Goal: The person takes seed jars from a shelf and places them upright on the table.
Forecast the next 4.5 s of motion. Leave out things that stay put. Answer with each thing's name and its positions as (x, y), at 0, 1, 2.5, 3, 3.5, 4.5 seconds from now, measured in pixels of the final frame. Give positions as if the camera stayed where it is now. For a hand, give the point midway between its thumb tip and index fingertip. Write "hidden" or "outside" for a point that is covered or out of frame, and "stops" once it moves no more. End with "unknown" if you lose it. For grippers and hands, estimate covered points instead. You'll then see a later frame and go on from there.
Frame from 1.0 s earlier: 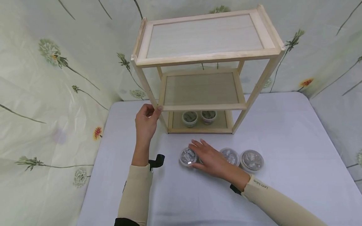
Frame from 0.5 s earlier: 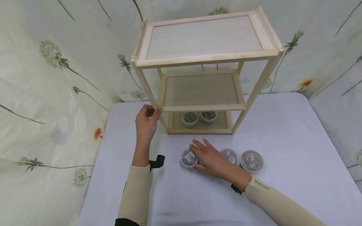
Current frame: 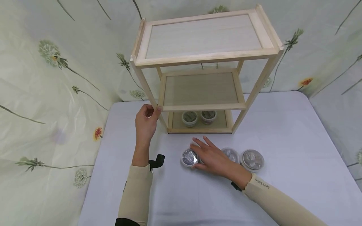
small round seed jar with purplish contents: (208, 116) (208, 116) (207, 116) (207, 116) (210, 115) (199, 125)
right hand: (198, 155) (204, 137) (211, 112) (212, 111) (214, 111) (204, 124)

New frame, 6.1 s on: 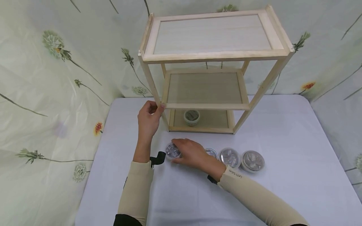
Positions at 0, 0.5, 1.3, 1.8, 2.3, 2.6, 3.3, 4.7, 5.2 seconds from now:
small round seed jar with greenish contents: (192, 117) (192, 117) (192, 117) (192, 117) (192, 117) (192, 117) (190, 117) (156, 138) (153, 148)
right hand: (180, 150) (178, 153) (179, 154) (180, 144) (188, 125) (194, 117) (197, 116) (163, 139) (164, 147)

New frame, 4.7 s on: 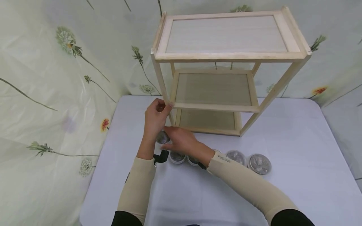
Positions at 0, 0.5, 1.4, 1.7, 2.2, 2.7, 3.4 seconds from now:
small round seed jar with greenish contents: (163, 137) (159, 147) (159, 151) stops
right hand: (169, 139) (170, 146) (168, 151) (168, 151) (173, 149) (191, 155) (200, 157)

